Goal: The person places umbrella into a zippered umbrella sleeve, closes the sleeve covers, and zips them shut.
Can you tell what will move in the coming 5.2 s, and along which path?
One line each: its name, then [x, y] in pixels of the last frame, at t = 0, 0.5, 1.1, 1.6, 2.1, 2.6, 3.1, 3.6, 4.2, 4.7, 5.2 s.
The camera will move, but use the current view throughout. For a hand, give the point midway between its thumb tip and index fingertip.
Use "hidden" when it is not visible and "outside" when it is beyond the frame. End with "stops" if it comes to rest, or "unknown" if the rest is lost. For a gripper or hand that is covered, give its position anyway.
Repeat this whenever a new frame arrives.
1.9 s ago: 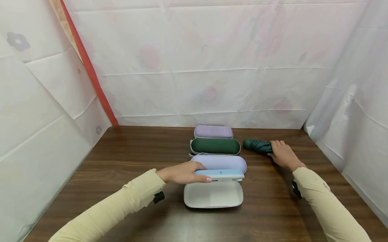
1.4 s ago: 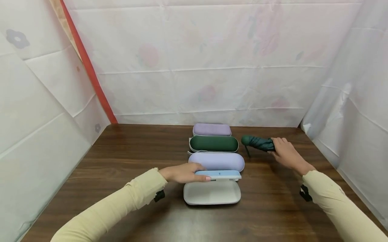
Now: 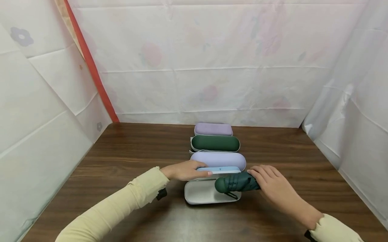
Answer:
dark green folded umbrella: [239, 182] [227, 186] [217, 193] [217, 192] [216, 193] [214, 192] [214, 191] [218, 196] [218, 196] hidden hidden
light blue zippered umbrella case: [213, 186] [214, 187] [220, 190] [219, 189] [218, 190] [217, 190] [217, 189] [217, 190] [218, 191] [217, 195] [217, 195]
left hand: [206, 175] [206, 175] [214, 176] [213, 178] [213, 178] [213, 180] [213, 178] [211, 179] [209, 188] [208, 196] [200, 183]
right hand: [249, 177] [233, 183] [221, 193] [222, 195] [218, 194] [216, 193] [215, 190] [238, 189] [229, 190] [229, 200] [228, 203]

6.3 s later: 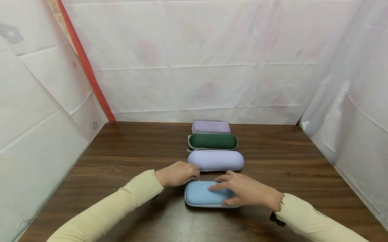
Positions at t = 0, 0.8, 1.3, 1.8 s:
left hand: [190, 181] [181, 183] [174, 190] [177, 194]

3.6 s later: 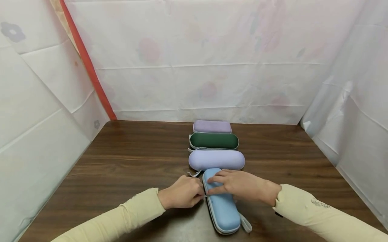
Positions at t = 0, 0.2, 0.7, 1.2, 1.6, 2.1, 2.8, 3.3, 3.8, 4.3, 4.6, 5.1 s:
light blue zippered umbrella case: [221, 201] [221, 201] [219, 201] [216, 197] [219, 193] [218, 192] [219, 190] [220, 191] [220, 188] stops
left hand: [195, 200] [194, 200] [192, 202] [187, 199] [181, 197] [179, 196] [178, 195] [184, 193] [184, 196] [187, 200] [191, 202] [191, 185]
right hand: [214, 198] [215, 200] [215, 200] [213, 197] [215, 191] [215, 191] [215, 189] [214, 189] [213, 186] [212, 184] [210, 184] [230, 187]

